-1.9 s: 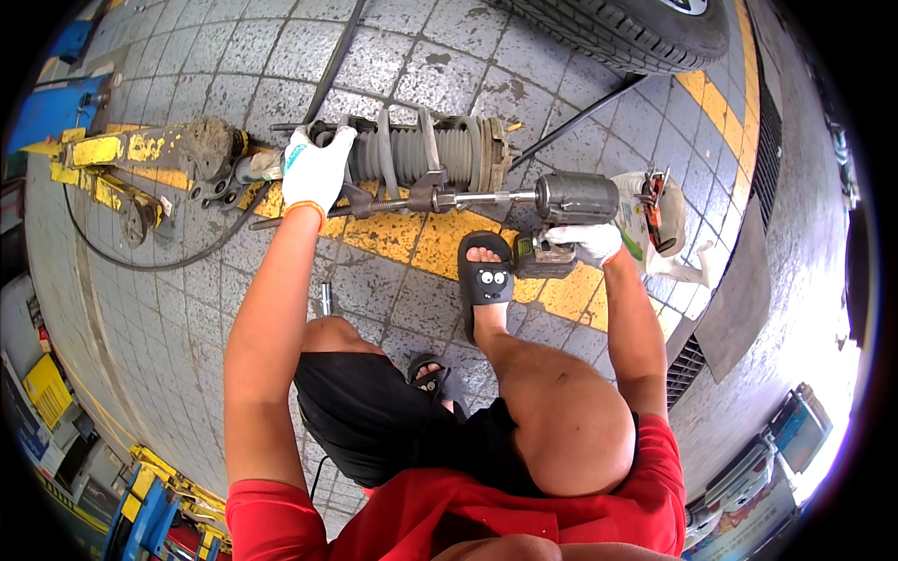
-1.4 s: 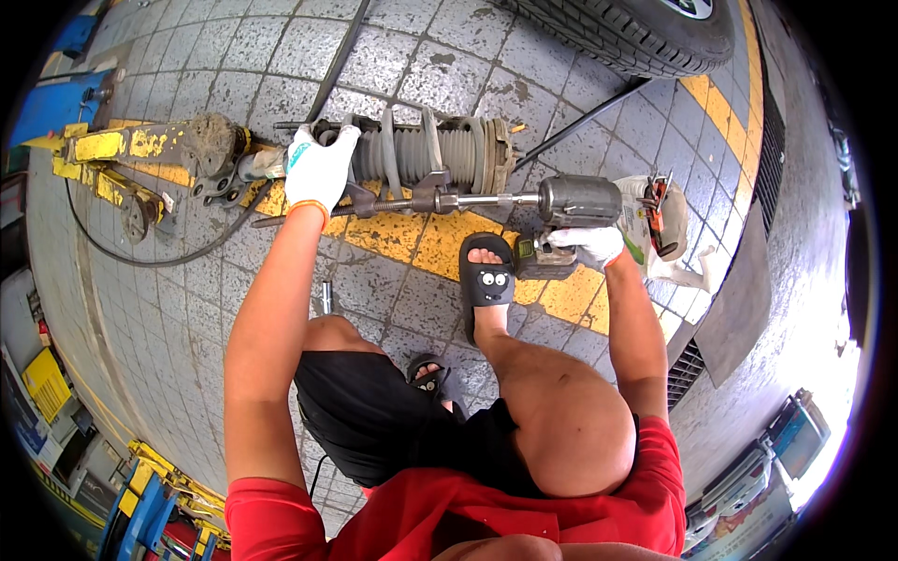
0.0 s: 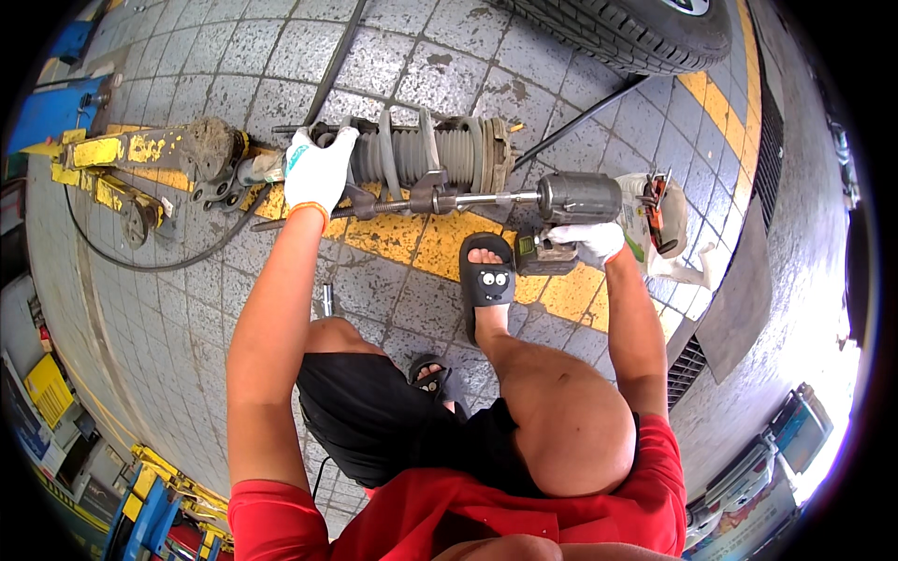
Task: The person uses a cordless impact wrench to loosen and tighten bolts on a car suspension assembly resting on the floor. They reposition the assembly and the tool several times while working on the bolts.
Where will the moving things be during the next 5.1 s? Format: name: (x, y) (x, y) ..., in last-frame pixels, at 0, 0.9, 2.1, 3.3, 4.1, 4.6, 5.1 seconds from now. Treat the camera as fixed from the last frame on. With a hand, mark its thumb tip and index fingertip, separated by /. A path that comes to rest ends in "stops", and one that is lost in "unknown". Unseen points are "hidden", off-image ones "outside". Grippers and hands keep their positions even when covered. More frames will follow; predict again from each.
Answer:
cordless impact wrench: (570, 219) (570, 219) (603, 226) (585, 274) stops
suspension strut with coil spring and compressor clamps: (373, 158) (374, 158) (373, 158) (375, 162) (368, 216) (361, 227) (374, 251)
long chrome socket: (519, 196) (518, 197) (518, 196) hidden (552, 176) (487, 154) (514, 232)
left hand: (352, 131)/(315, 137) (352, 130)/(315, 136) (353, 130)/(318, 136) (355, 148)/(333, 137) (358, 246)/(331, 231) (362, 280)/(337, 269) (385, 241)/(367, 249)
right hand: (555, 235)/(550, 212) (554, 235)/(549, 213) (586, 237)/(585, 208) (501, 197)/(515, 216) (579, 198)/(569, 218) (514, 179)/(502, 178) (514, 219)/(507, 224)

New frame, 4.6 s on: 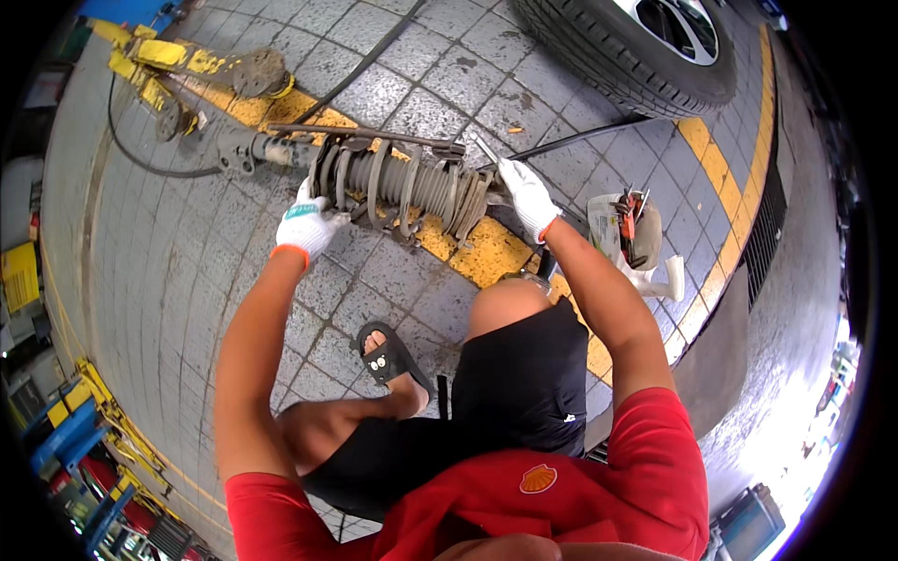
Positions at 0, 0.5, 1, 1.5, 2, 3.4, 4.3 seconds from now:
suspension strut with coil spring and compressor clamps: (361, 174) (365, 192) (374, 195) (377, 199) (378, 189) stops
long chrome socket: (487, 150) (495, 227) (499, 241) (497, 229) (493, 195) (486, 198) (484, 191)
left hand: (346, 219)/(328, 206) (377, 182)/(360, 191) (379, 180)/(369, 198) (373, 181)/(362, 197) (379, 171)/(363, 187) (370, 182)/(349, 189) (372, 176)/(355, 187)
right hand: (501, 164)/(493, 166) (495, 201)/(488, 208) (494, 211)/(489, 220) (487, 188)/(485, 211) (555, 258)/(556, 261) (514, 249)/(506, 242) (508, 242)/(504, 240)

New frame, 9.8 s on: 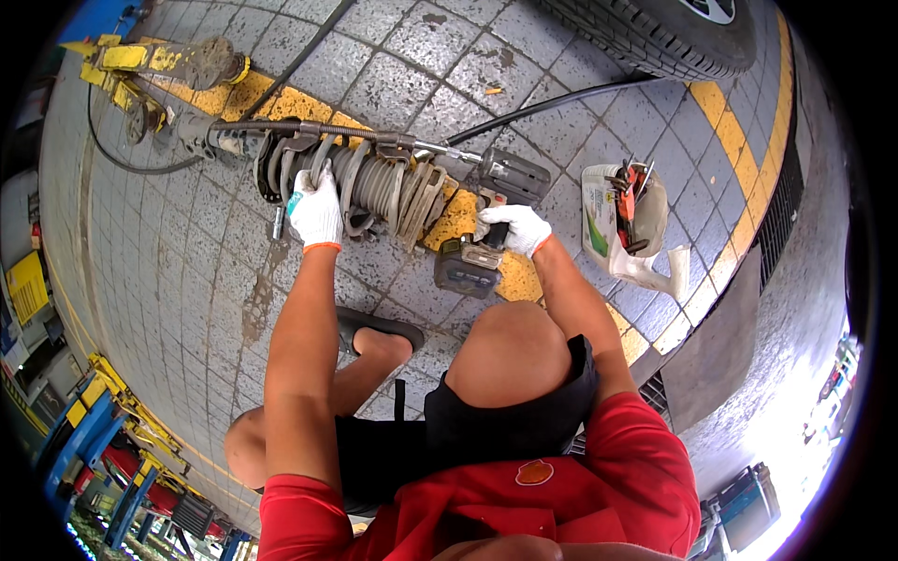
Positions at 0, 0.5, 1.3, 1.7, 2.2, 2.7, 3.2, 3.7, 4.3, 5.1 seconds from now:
cordless impact wrench: (495, 219) (496, 212) (500, 213) (499, 213) (504, 215) (520, 247) stops
suspension strut with coil spring and compressor clamps: (328, 174) (327, 172) (330, 171) (332, 171) (333, 167) (329, 160) (333, 160) (334, 157) (333, 154) (339, 147)
long chrome socket: (463, 154) (460, 150) (466, 149) (467, 151) (469, 150) (471, 135) stops
left hand: (325, 164)/(318, 174) (323, 166)/(317, 174) (327, 161)/(322, 174) (324, 167)/(321, 175) (326, 161)/(318, 166) (333, 149)/(320, 157) (332, 148)/(318, 156) (332, 142)/(320, 149) (329, 134)/(310, 143) (331, 124)/(310, 131)
right hand: (484, 212)/(480, 214) (484, 207)/(482, 209) (490, 206)/(487, 211) (489, 207)/(486, 210) (494, 205)/(490, 207) (489, 246)/(493, 245) (439, 186)/(440, 170) (443, 187)/(441, 169) (438, 189)/(450, 188) (411, 221)/(449, 180)

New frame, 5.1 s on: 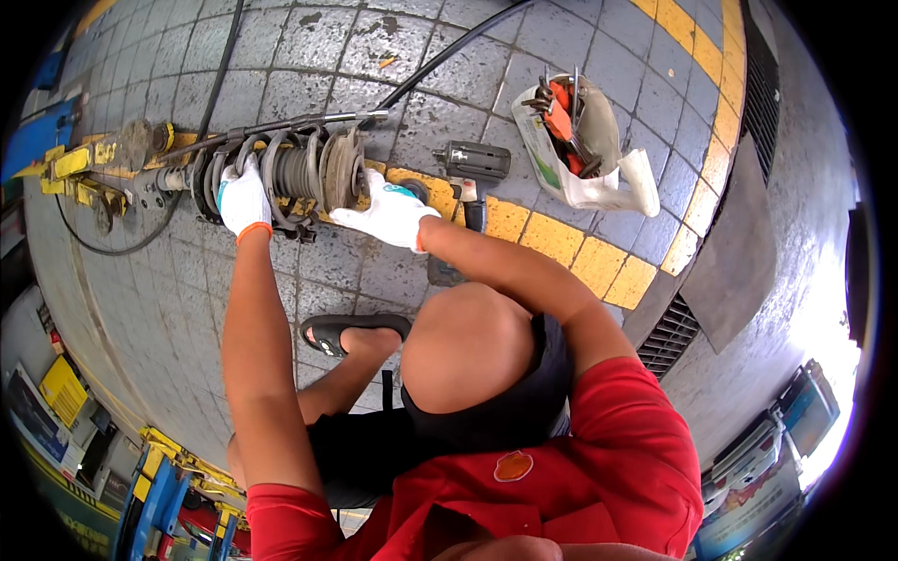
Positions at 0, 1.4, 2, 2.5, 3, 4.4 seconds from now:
suspension strut with coil spring and compressor clamps: (267, 171) (261, 169) (241, 164) (255, 165) (269, 160) (269, 160)
left hand: (249, 154)/(239, 167) (253, 142)/(239, 157) (232, 131)/(227, 136) (252, 121)/(237, 140) (248, 159)/(234, 161) unknown
right hand: (336, 218)/(373, 164) (462, 214)/(466, 192) (519, 221)/(523, 211) (522, 225)/(528, 215) (532, 221)/(538, 210) unknown

